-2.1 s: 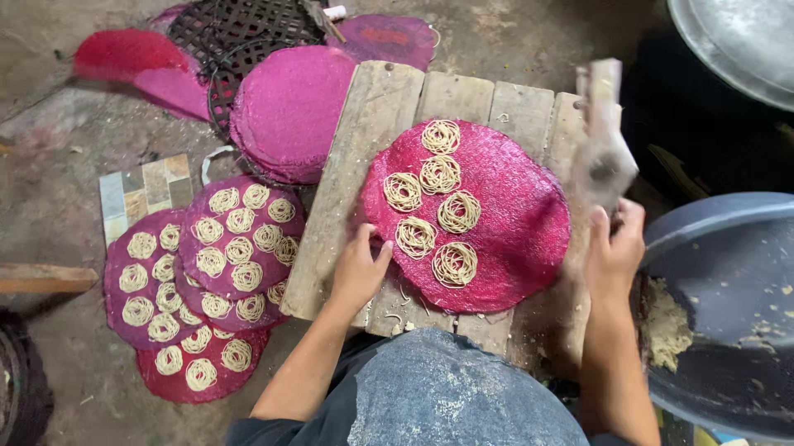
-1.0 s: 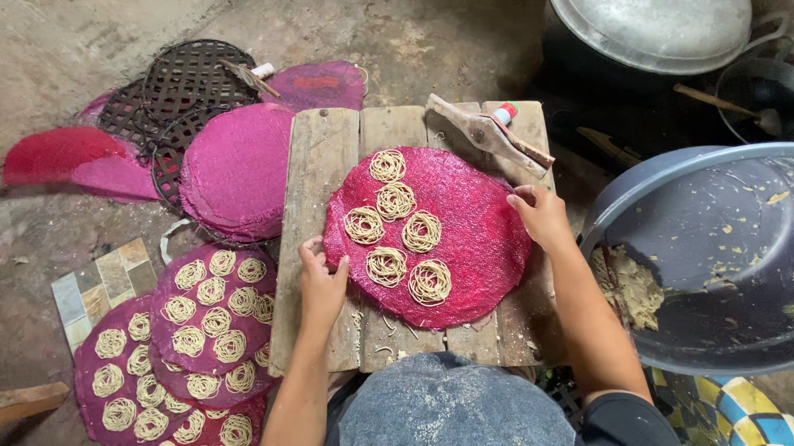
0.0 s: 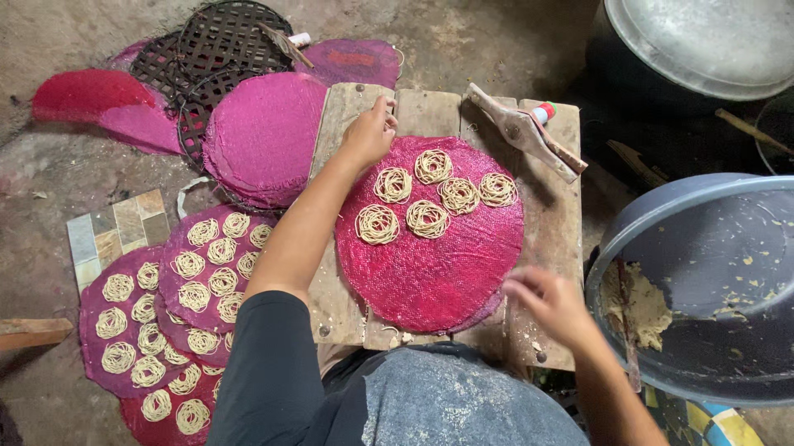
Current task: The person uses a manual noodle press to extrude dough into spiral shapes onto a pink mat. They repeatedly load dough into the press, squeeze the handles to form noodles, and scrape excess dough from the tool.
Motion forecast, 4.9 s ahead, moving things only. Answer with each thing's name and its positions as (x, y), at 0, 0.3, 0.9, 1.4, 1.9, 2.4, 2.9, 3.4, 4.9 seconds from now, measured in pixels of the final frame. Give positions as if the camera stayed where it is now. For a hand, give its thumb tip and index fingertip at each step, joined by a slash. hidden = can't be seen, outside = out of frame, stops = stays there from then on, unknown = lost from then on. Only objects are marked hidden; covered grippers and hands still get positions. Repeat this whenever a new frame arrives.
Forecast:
wooden noodle press: (524, 129) (513, 124) (471, 309) (531, 347) (642, 293) (649, 258) (653, 265) (550, 244) (410, 244)
long dough spatula: (627, 325) (627, 325) (627, 325) (627, 325) (627, 325) (627, 316) (581, 331) (641, 380) (496, 260)
left hand: (397, 128)/(397, 98) (417, 153)/(421, 128) (459, 337)/(473, 325) (518, 335)/(524, 328) (587, 301)/(594, 301) (630, 282)/(639, 263) (640, 286)/(649, 260) (552, 251)/(566, 214) (431, 263)/(432, 212)
right hand: (509, 290)/(503, 285) (530, 158)/(561, 114) (502, 346)/(504, 287) outside/(611, 441) (743, 350)/(784, 336) (633, 348)/(635, 330) (580, 357)/(581, 340) (666, 415)/(637, 389) (483, 272)/(474, 241)

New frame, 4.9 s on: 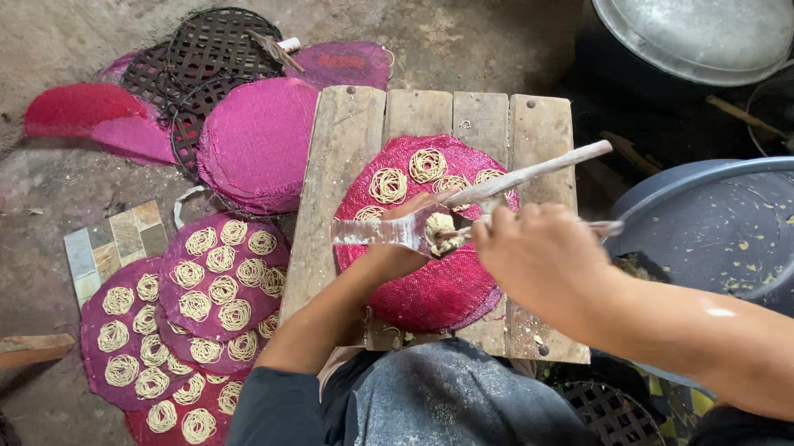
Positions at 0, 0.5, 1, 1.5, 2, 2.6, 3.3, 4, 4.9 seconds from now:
wooden noodle press: (432, 223) (423, 212) (405, 188) (429, 186) (352, 196) (494, 258) (431, 300) (453, 238) (443, 233)
long dough spatula: (521, 230) (541, 219) (482, 204) (479, 224) (472, 268) hidden hidden (626, 324) (626, 324)
left hand: (452, 243)/(451, 192) (429, 219)/(429, 169) (420, 200)/(407, 170) (431, 200)/(416, 158) (374, 209)/(330, 169) (484, 310)/(505, 296) (449, 317)/(444, 293) (319, 189)/(346, 191) (311, 188)/(341, 191)
right hand: (510, 243)/(498, 213) (547, 240)/(533, 217) (507, 228)/(494, 193) (491, 243)/(481, 214) (500, 290)/(481, 256) (644, 316)/(682, 232) (443, 327)/(440, 285) (513, 239)/(516, 250) (487, 238)/(502, 250)

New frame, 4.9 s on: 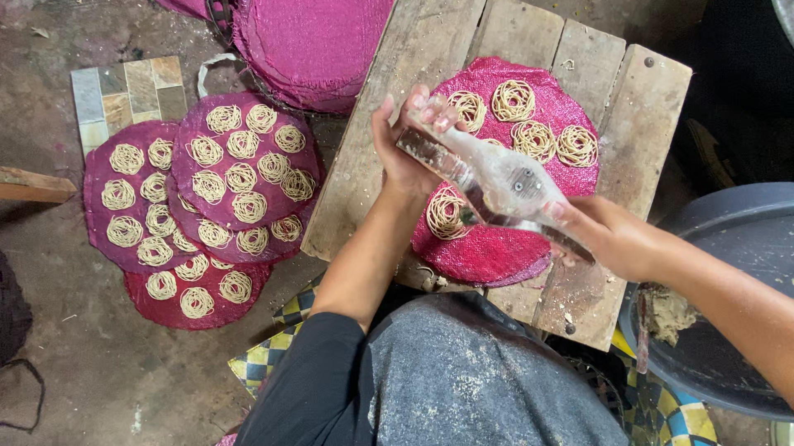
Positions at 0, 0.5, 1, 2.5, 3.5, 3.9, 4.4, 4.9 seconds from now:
wooden noodle press: (511, 188) (512, 173) (546, 162) (564, 195) (583, 195) (587, 174) (593, 178) (611, 177)
left hand: (384, 95)/(415, 109) (438, 152)/(448, 159) (433, 203)/(456, 171) (469, 95)/(499, 116) (518, 108)/(545, 107) (520, 57)/(538, 92) (521, 64)/(538, 95) (549, 101)/(578, 139)
right hand: (554, 207)/(555, 222) (551, 199)/(548, 183) (583, 198)/(563, 182) (601, 216)/(590, 239) (632, 218)/(599, 243) (625, 196)/(609, 204) (631, 195)/(614, 218) (654, 199)/(633, 201)

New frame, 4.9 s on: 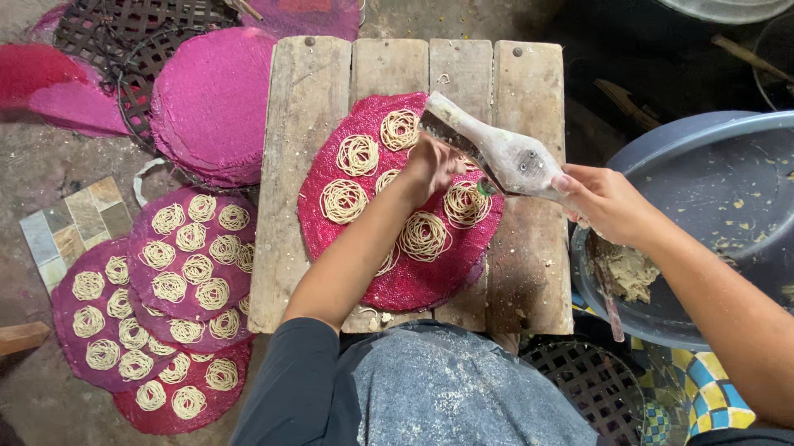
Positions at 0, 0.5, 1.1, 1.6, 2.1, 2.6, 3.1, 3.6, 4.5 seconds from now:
wooden noodle press: (519, 162) (550, 147) (527, 105) (505, 90) stops
pink mat with noodle spirals: (401, 202) (401, 202) (401, 202) (401, 202) (401, 202) (398, 175) (395, 168) (392, 163) (141, 406)
left hand: (434, 112)/(479, 136) (425, 184)/(434, 151) (293, 252)/(289, 238) (305, 254)/(306, 239) (313, 229)/(303, 225) (309, 214)/(299, 207) (301, 192)/(282, 175) (299, 174)/(293, 166) outside
right hand: (554, 175)/(545, 180) (584, 186)/(556, 178) (540, 147)/(566, 141) (532, 154)/(548, 134) (526, 177)/(526, 158) (519, 150)/(523, 140) (504, 142)/(512, 143) (489, 116)/(494, 110) (192, 342)/(200, 339)

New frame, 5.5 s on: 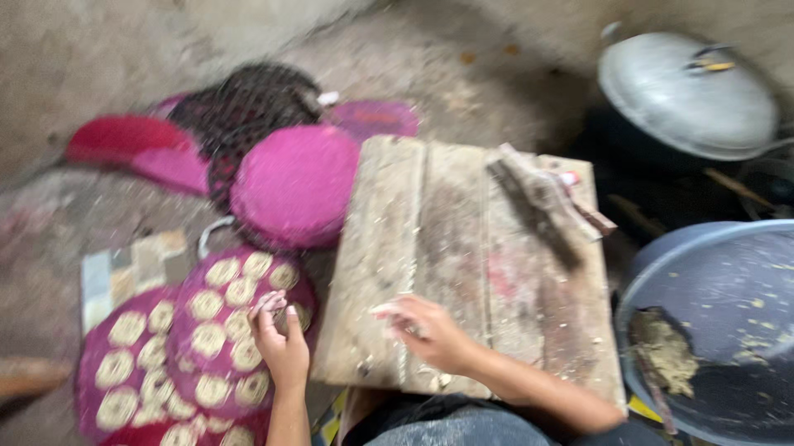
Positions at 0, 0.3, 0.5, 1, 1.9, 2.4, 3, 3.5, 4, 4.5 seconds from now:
empty crimson round mat: hidden hidden hidden hidden hidden hidden hidden outside outside (603, 270)
stack of empty pink mats: hidden hidden hidden hidden outside outside outside outside (676, 429) (676, 429)
left hand: (290, 309)/(281, 297) (473, 286)/(482, 274) (562, 332)/(579, 324) (600, 368)/(617, 353) (578, 370)/(590, 363) (572, 370)/(586, 365) (583, 361)/(593, 352) (578, 368)/(587, 359) (582, 361)/(592, 352) (497, 324)/(504, 285)
right hand: (392, 333)/(378, 313) (686, 350)/(689, 335) outside outside outside outside outside outside outside (569, 363)/(564, 347)

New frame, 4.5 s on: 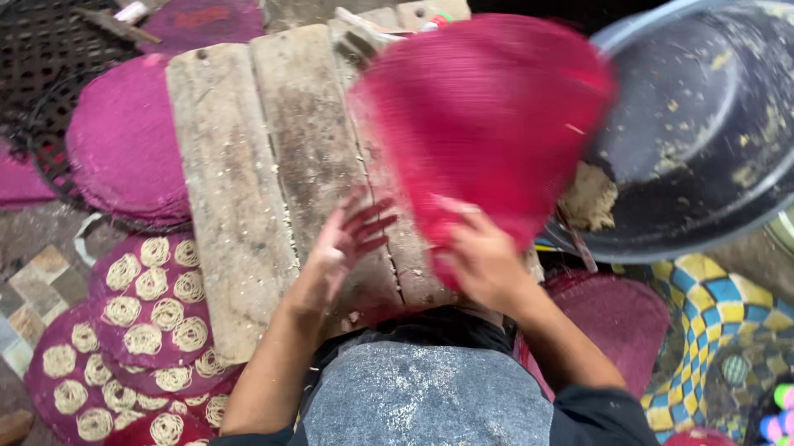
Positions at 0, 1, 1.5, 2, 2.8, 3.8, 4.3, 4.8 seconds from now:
wooden noodle press: (385, 30) (330, 224) (309, 275) (360, 200) (554, 127) (484, 107) (355, 187) (295, 193)
long dough spatula: (574, 235) (574, 235) (574, 235) (574, 235) (614, 181) (609, 230) (443, 145) (376, 161)
empty crimson round mat: (484, 130) (339, 188) stops
left hand: (352, 255)/(362, 198) (376, 258)/(395, 234) (331, 268)/(334, 257) (373, 248)/(386, 242) (557, 164)/(559, 136) (502, 130)/(501, 105) (381, 206)/(373, 164) (326, 206)/(306, 155)
right hand: (454, 257)/(446, 242) (403, 235)/(393, 192) (461, 303)/(464, 280) (444, 150)/(432, 123) (620, 202)/(620, 200) (625, 249)/(617, 236) (433, 171)/(428, 155) (388, 178)/(359, 154)

